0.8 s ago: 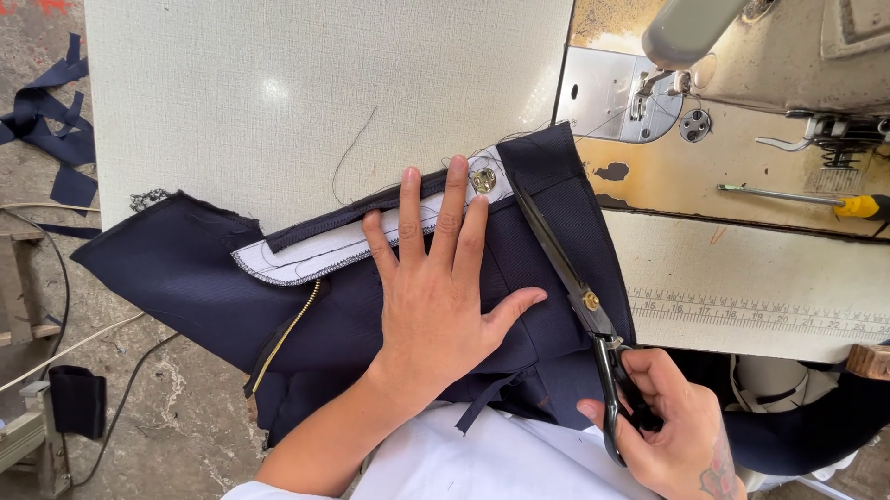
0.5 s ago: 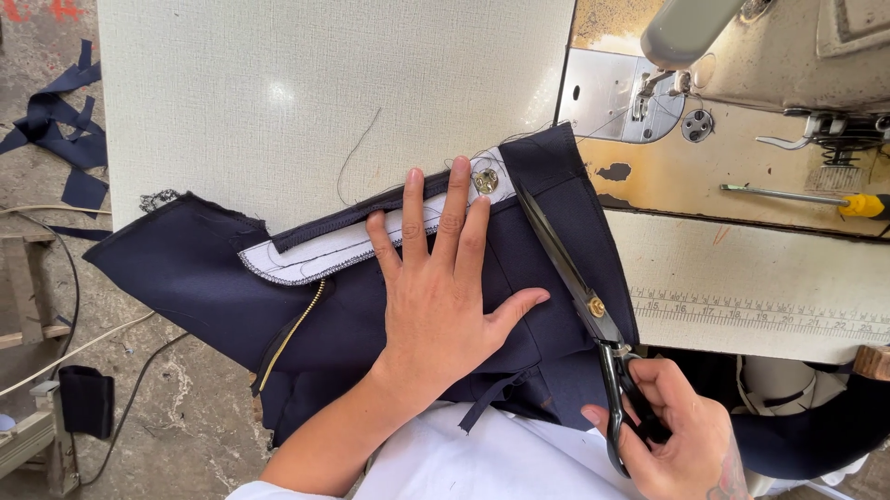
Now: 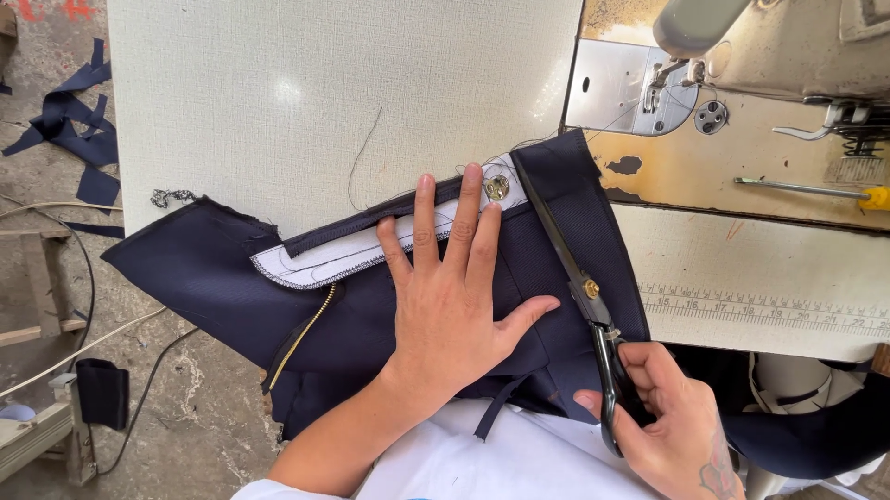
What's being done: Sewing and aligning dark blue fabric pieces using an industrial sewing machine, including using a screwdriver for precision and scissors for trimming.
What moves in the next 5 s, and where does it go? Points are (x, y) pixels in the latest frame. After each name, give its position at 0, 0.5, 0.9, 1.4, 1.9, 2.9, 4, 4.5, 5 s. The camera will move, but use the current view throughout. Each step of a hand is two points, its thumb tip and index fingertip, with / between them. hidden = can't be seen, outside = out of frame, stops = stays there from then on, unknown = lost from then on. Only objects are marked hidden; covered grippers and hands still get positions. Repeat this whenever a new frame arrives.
large black tailor's scissors: (591, 294) (608, 323) (616, 357) (741, 377) (701, 333) (673, 341) hidden (536, 310) (510, 291)
dark blue trousers with zipper and white fly lining: (378, 306) (378, 323) (368, 347) (363, 362) (361, 362) (356, 360) (402, 371) (81, 299) (175, 393)
left hand: (561, 297)/(497, 203) (559, 328)/(510, 230) (538, 379)/(494, 319) (501, 334)/(499, 288) (496, 333)/(473, 301) (496, 328)/(474, 300) (376, 284)/(388, 234) outside (166, 418)/(168, 415)
right hand: (590, 399)/(613, 369) (617, 432)/(629, 407) (674, 464)/(669, 440) (829, 473)/(813, 443) (769, 405)/(788, 376) (728, 414)/(770, 392) unknown

